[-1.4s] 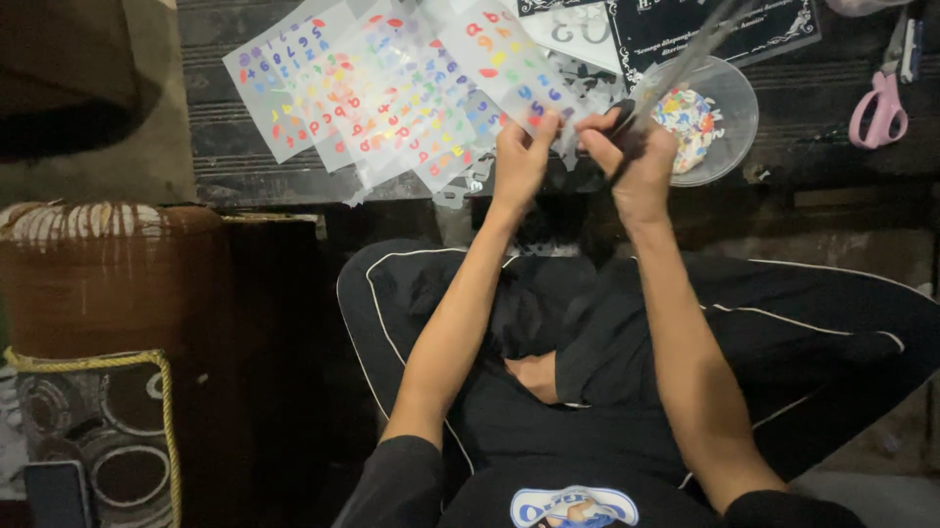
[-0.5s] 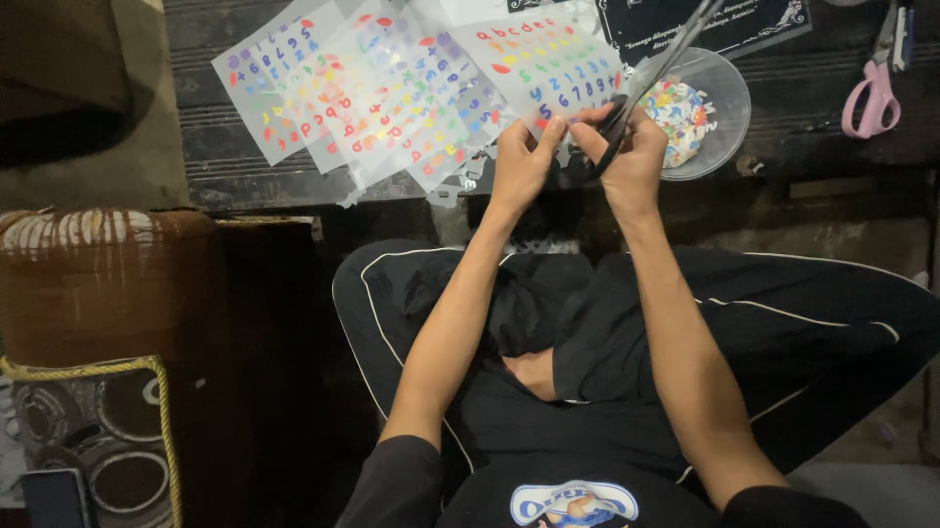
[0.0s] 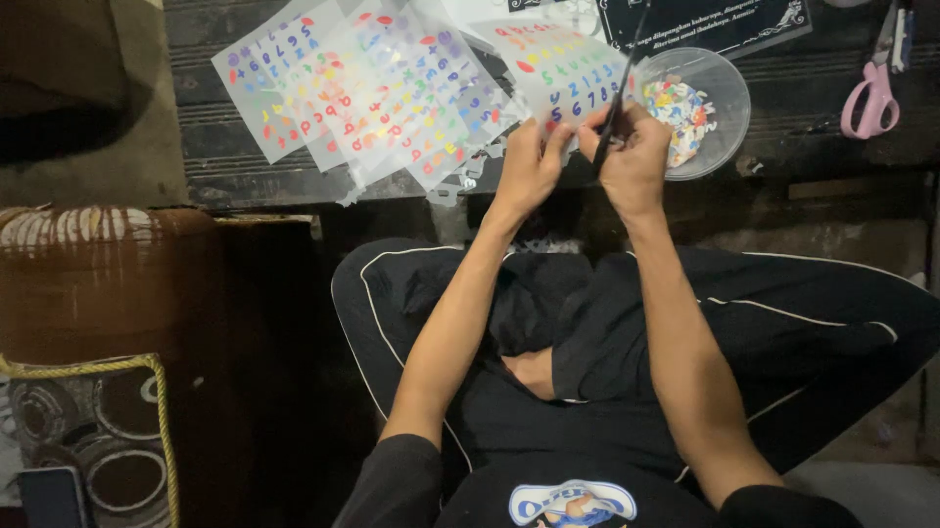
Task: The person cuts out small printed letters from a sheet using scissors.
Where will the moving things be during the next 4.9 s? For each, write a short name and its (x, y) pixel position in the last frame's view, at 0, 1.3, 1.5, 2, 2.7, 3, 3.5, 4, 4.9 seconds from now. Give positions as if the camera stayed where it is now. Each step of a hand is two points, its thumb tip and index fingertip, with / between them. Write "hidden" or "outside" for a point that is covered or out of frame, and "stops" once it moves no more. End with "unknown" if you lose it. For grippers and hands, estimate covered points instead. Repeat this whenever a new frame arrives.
black-handled scissors: (623, 85) (597, 121) (570, 135) (558, 160) (555, 136) (547, 135) (536, 140) stops
translucent sheet of colorful letters: (561, 70) (483, 49) (464, 62) (463, 67) (517, 49) stops
left hand: (579, 122)/(563, 145) (491, 93)/(483, 68) (467, 93)/(462, 76) (466, 96)/(465, 85) (506, 93)/(504, 97) (519, 89)/(508, 102) (517, 87)/(505, 95) stops
right hand: (580, 127)/(593, 119) (576, 161)/(564, 159) (557, 175)/(567, 181) (560, 202)/(571, 210) (544, 176)/(572, 185) (541, 179)/(566, 186) (524, 180)/(535, 184) (527, 168)/(538, 190) (526, 166)/(536, 192)

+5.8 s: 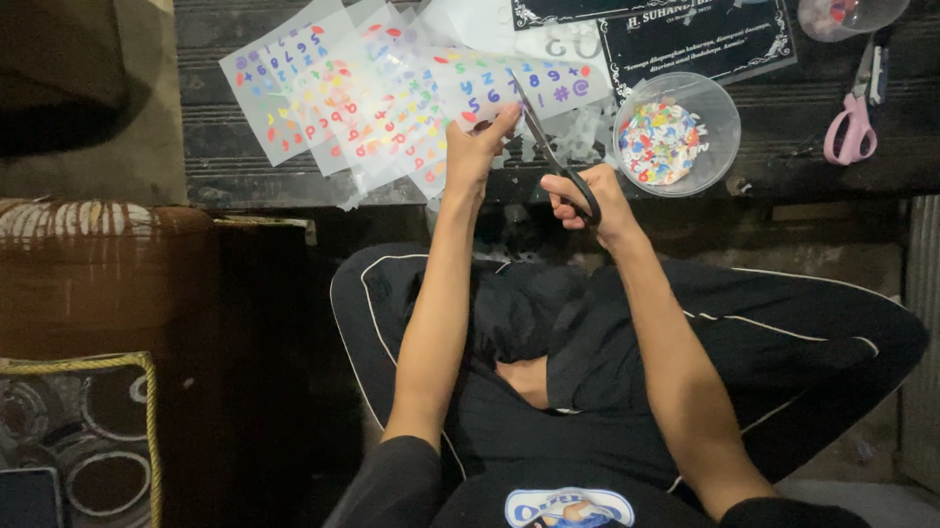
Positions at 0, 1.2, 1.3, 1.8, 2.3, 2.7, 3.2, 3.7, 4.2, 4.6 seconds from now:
translucent sheet of colorful letters: (521, 81) (526, 104) (528, 114) (549, 88) (542, 119) (551, 124) (575, 84) stops
small purple character cutout: hidden hidden hidden hidden hidden hidden (499, 103) (505, 103) (517, 106) (520, 100)
left hand: (522, 104)/(509, 113) (521, 133)/(504, 141) (523, 144)/(506, 146) (535, 105)/(527, 134) (515, 115)/(515, 141) (517, 115)/(514, 124) (499, 103)/(505, 107) (506, 99)/(503, 104) (519, 107)/(515, 109) (519, 105)/(515, 93)
right hand: (540, 178)/(556, 205) (550, 194)/(569, 216) (561, 202)/(586, 222) (541, 173)/(565, 201) (551, 189)/(586, 193) (556, 188)/(578, 204) (539, 178)/(564, 203) (538, 185)/(566, 205) (536, 182)/(573, 203) (541, 175)/(571, 201)

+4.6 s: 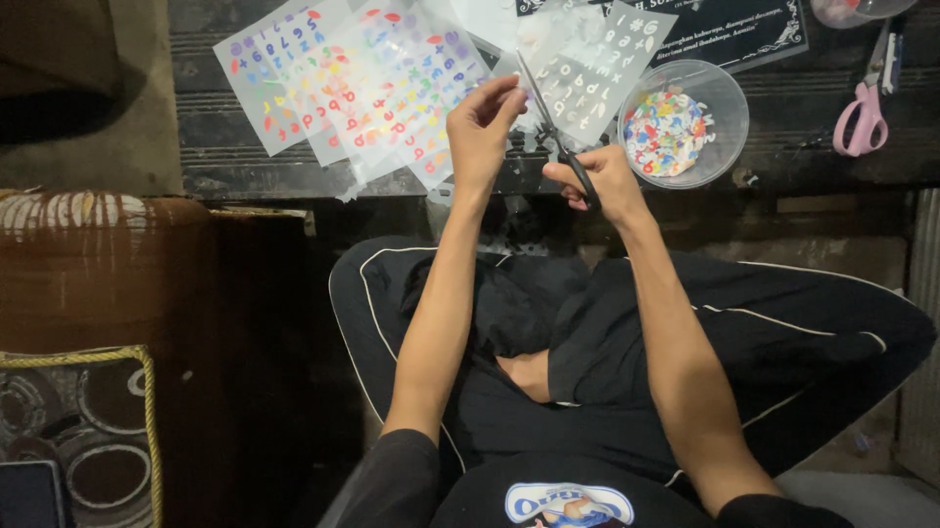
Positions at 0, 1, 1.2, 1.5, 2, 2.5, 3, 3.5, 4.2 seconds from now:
black-handled scissors: (551, 129) (553, 132) (550, 132) (550, 134) (544, 138) (543, 135) (542, 134) (539, 135) (572, 159)
small purple character cutout: (523, 88) (526, 87) (524, 90) (523, 92) (518, 94) (522, 97) (521, 94) (516, 96) (524, 127)
left hand: (522, 94)/(518, 80) (526, 97)/(526, 81) (523, 97)/(519, 90) (522, 99)/(521, 90) (515, 95)/(522, 101) (518, 92)/(524, 102) (518, 94)/(519, 106) (513, 93)/(516, 106) (523, 127)/(519, 146)
right hand: (544, 166)/(575, 193) (547, 169)/(568, 191) (546, 170)/(569, 193) (547, 173)/(580, 196) (542, 175)/(579, 196) (538, 171)/(565, 196) (536, 172)/(564, 196) (535, 174)/(565, 199) (578, 196)/(635, 198)

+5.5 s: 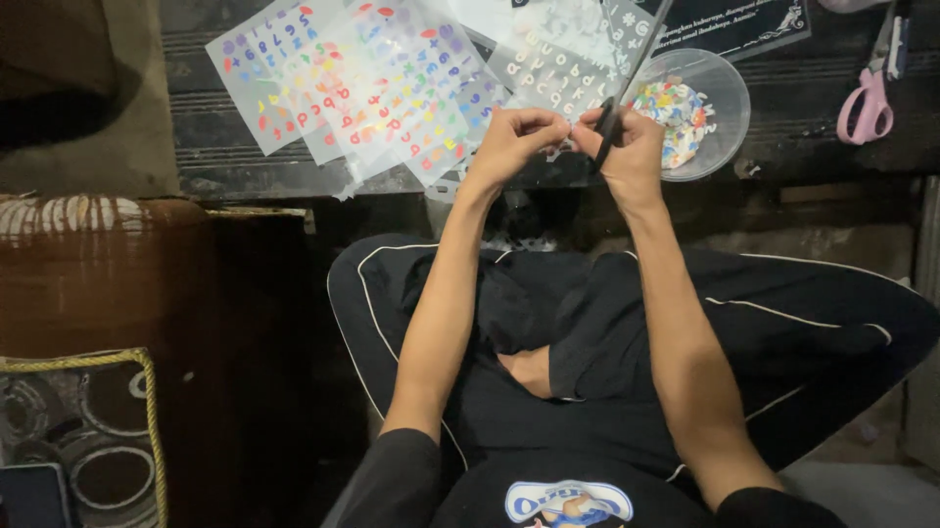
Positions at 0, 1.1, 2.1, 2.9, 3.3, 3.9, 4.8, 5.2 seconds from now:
black-handled scissors: (629, 81) (726, 84) (709, 82) (712, 106) (675, 79) (570, 116) (534, 121) (536, 124)
translucent sheet of colorful letters: (576, 59) (564, 36) (591, 94) (599, 77) (566, 61) (457, 49) (475, 53) (476, 48)
left hand: (570, 128)/(571, 127) (542, 81)/(534, 70) (550, 92)/(547, 93) (579, 183)/(592, 143) (570, 125)/(573, 108) (491, 70)/(491, 87) (503, 73)/(506, 103) (503, 72)/(497, 93)
right hand: (568, 129)/(582, 116) (664, 95)/(662, 113) (643, 93)/(664, 96) (655, 96)/(660, 80) (601, 98)/(608, 103) (543, 145)/(540, 124) (534, 168)/(533, 176) (538, 168)/(548, 186)

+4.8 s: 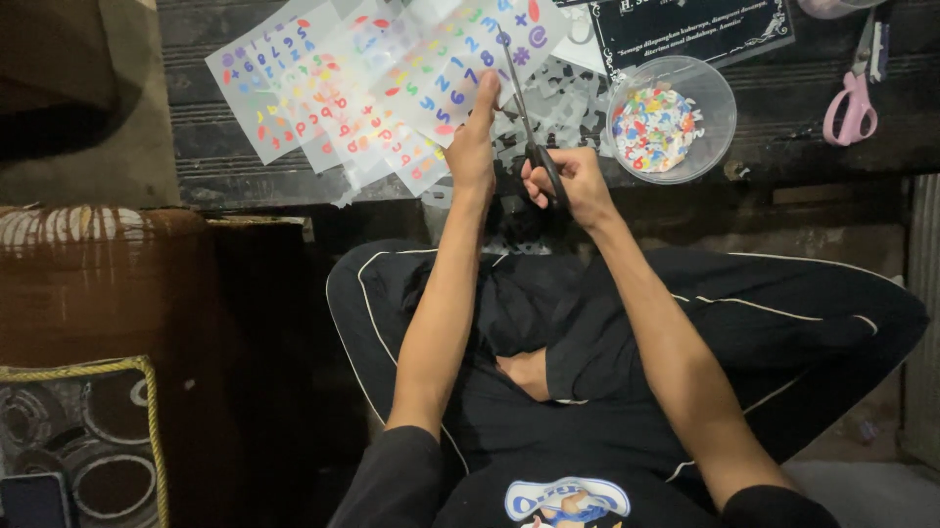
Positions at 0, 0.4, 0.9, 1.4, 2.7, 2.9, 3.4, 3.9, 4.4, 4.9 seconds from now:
translucent sheet of colorful letters: (467, 62) (468, 56) (466, 54) (467, 56) (479, 56) (475, 49) (463, 51) (465, 58) (466, 59) (434, 63)
left hand: (496, 80)/(500, 109) (495, 79)/(490, 100) (492, 77)/(488, 81) (492, 79)/(496, 95) (496, 80)/(476, 88) (492, 78)/(485, 88) (486, 73)/(464, 72) (485, 74)/(477, 71) (491, 78)/(496, 111) (457, 72)/(457, 130)
right hand: (528, 172)/(527, 180) (531, 172)/(541, 189) (532, 167)/(540, 189) (534, 163)/(542, 187) (540, 171)/(566, 194) (539, 170)/(562, 193) (525, 166)/(556, 191) (519, 170)/(547, 197) (512, 170)/(555, 191) (524, 185)/(544, 197)

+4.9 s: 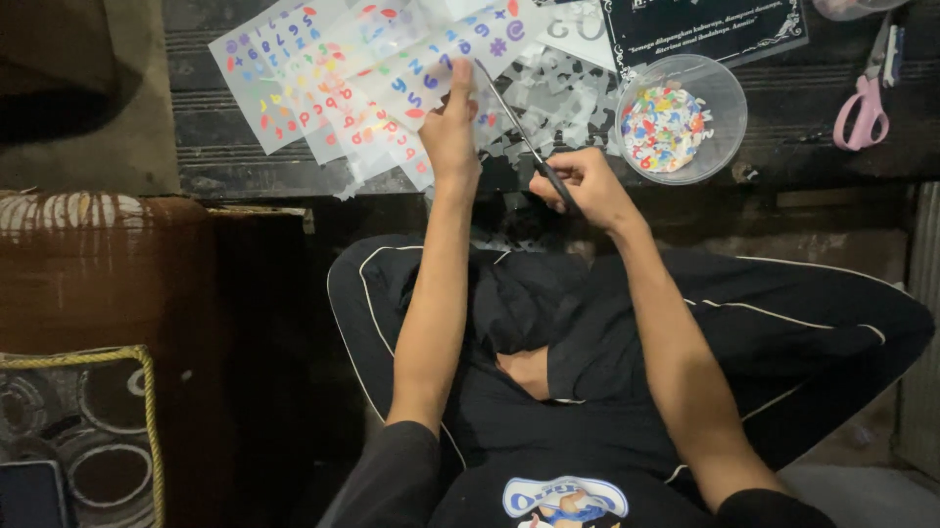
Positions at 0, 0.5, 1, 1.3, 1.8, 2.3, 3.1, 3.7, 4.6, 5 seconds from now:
black-handled scissors: (523, 135) (533, 124) (542, 120) (534, 142) (565, 145) (554, 139) (542, 140) (551, 125) (552, 129) (551, 137)
translucent sheet of colorful letters: (444, 56) (492, 61) (496, 62) (436, 58) (508, 37) (498, 60) (523, 76) (536, 77) (544, 87) (536, 99)
left hand: (467, 66)/(465, 124) (505, 75)/(506, 90) (503, 78)/(523, 116) (458, 66)/(486, 95) (491, 74)/(495, 59) (497, 77)/(492, 69) (498, 73)/(506, 81) (526, 84)/(529, 107) (526, 91)/(530, 108) (525, 96)/(525, 114)
right hand: (531, 182)/(551, 196) (532, 171)/(544, 189) (533, 166)/(533, 174) (554, 194)/(581, 214) (578, 192)/(585, 204) (560, 184)/(592, 208) (544, 181)/(560, 205) (550, 164)/(557, 189) (556, 164)/(567, 192) (556, 171)/(582, 198)

